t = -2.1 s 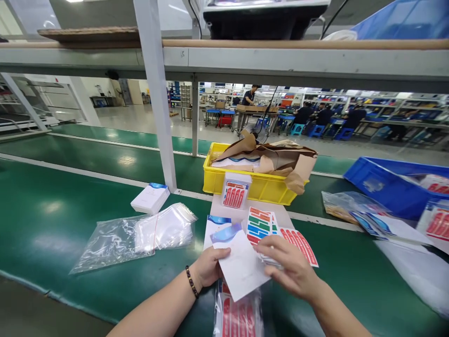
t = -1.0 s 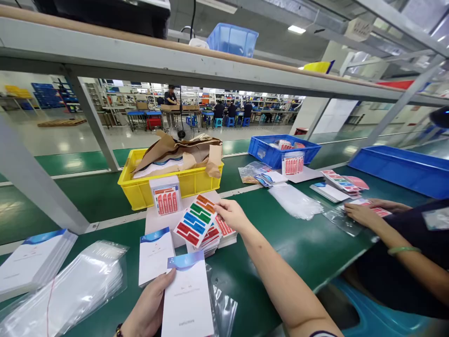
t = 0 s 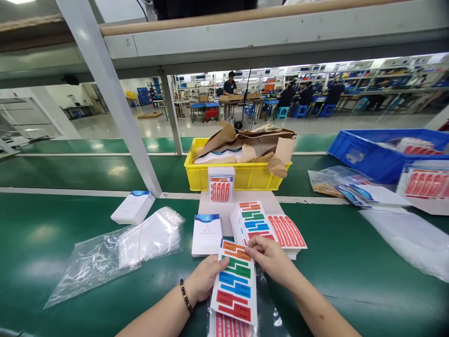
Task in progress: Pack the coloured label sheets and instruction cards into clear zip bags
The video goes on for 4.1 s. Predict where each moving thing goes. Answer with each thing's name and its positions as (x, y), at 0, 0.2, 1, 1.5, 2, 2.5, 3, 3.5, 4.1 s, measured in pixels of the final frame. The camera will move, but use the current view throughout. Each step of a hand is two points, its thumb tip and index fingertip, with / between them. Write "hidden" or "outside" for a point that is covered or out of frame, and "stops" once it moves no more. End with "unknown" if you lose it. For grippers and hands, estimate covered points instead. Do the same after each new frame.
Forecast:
multicoloured label sheet: (235, 281) (235, 281) (234, 280) (233, 277) (216, 284) hidden hidden hidden hidden
red label sheet: (286, 231) (286, 231) (284, 229) (286, 214) (228, 256) (227, 263) (250, 238) (248, 242) (228, 312)
clear zip bag: (258, 316) (258, 316) (258, 316) (258, 316) (258, 316) (258, 316) (228, 310) stops
left hand: (231, 259)/(242, 260) (229, 259)/(240, 259) (228, 259)/(239, 260) (226, 255)/(237, 257) (219, 242)/(229, 245) (223, 251)/(231, 250) (232, 271)/(235, 270) (230, 267)/(232, 269) (227, 258)/(229, 263)
right hand: (246, 246)/(250, 253) (274, 230)/(273, 236) (287, 244)/(282, 236) (305, 226)/(294, 216) (233, 283)/(222, 276) (236, 275)/(229, 264) (261, 232)/(259, 230) (259, 236)/(257, 232) (240, 276)/(235, 279)

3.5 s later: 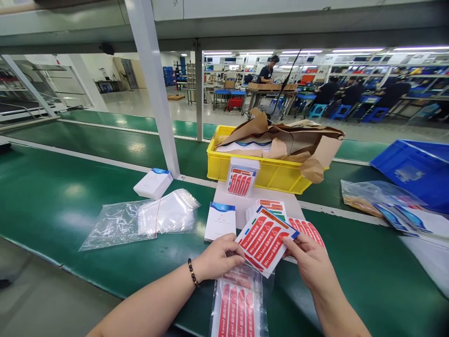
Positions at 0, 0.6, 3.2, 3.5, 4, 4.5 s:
red label sheet: (265, 241) (235, 299) (235, 295) stops
left hand: (245, 260)/(247, 263) (245, 252)/(246, 256) (233, 235)/(229, 236) (224, 223)/(225, 234) (226, 229)/(232, 230) outside/(270, 313)
right hand: (282, 237)/(279, 233) (257, 272)/(250, 273) (265, 259)/(265, 249) (212, 306)/(218, 261) (213, 301)/(221, 261) (267, 261)/(258, 255)

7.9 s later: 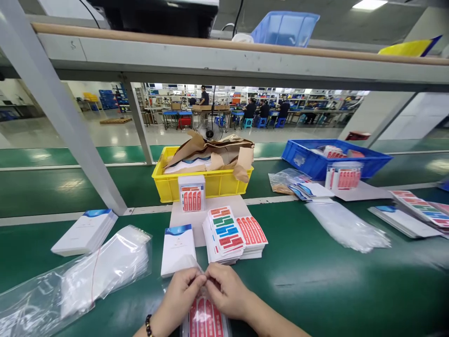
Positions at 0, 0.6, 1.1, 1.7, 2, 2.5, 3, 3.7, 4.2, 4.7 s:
clear zip bag: (199, 292) (210, 307) (215, 303) (212, 305) (217, 304) (222, 313) (208, 316) outside (205, 320) (205, 320)
white instruction card with blue header: (178, 248) (178, 248) (178, 248) (178, 248) (178, 248) (178, 248) (178, 248) (173, 246) (184, 261) (201, 283)
left hand: (206, 276)/(200, 292) (212, 291)/(202, 311) (205, 281)/(195, 302) (198, 274)/(188, 294) (195, 293)/(199, 279) (202, 302)/(198, 307) (199, 288)/(204, 297) (195, 312)/(207, 318) (176, 247)/(197, 249) (192, 267)/(205, 260)
right hand: (209, 283)/(211, 290) (206, 291)/(215, 304) (202, 279)/(211, 296) (204, 294)/(199, 281) (208, 285)/(201, 280) (216, 299)/(207, 301) (219, 278)/(216, 284) (183, 263)/(180, 259) (205, 263)/(193, 262) (233, 252)/(227, 232)

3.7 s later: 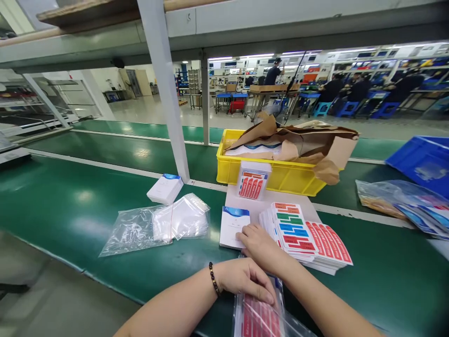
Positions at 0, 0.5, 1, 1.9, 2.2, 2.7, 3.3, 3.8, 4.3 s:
clear zip bag: (270, 314) (318, 323) stops
white instruction card with blue header: (234, 227) (253, 245) (271, 274) (261, 291) (295, 287) hidden hidden hidden hidden
multicoloured label sheet: (293, 227) (293, 227) (295, 231) (261, 257) (267, 274) (268, 282) (273, 281) (277, 279) (276, 275)
left hand: (276, 300)/(281, 310) (244, 229)/(263, 239) (262, 254)/(273, 254) (261, 246)/(267, 240) (270, 265)/(274, 251) (274, 276)/(280, 262) (275, 274)/(283, 268) (274, 273)/(284, 274) (274, 270)/(282, 270)
right hand: (243, 245)/(240, 240) (281, 258)/(265, 251) (302, 258)/(296, 235) (279, 283)/(270, 279) (295, 250)/(287, 242) (288, 250)/(286, 254) (288, 252)/(290, 258) (331, 235)/(332, 230) (330, 239)/(344, 253)

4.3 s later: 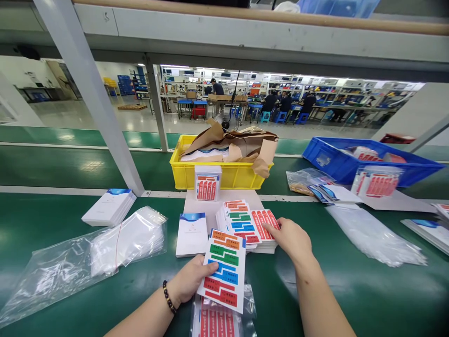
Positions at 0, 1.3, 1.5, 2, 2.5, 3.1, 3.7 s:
clear zip bag: (237, 318) (237, 318) (215, 302) (209, 299) (205, 291) (207, 296) (207, 297)
multicoloured label sheet: (223, 269) (215, 232) hidden hidden hidden hidden hidden
red label sheet: (265, 224) (220, 260) (231, 234) (229, 237) (211, 293) (215, 300) (216, 302)
left hand: (220, 265)/(228, 262) (215, 257)/(226, 258) (218, 264)/(220, 262) (216, 261)/(219, 264) (212, 254)/(215, 257) (214, 255)/(211, 257) (213, 256)/(212, 260)
right hand: (265, 223)/(275, 232) (233, 240)/(230, 232) (244, 226)/(242, 221) (242, 229)/(241, 223) (225, 263)/(219, 264) (225, 260)/(218, 252) (221, 254)/(223, 262)

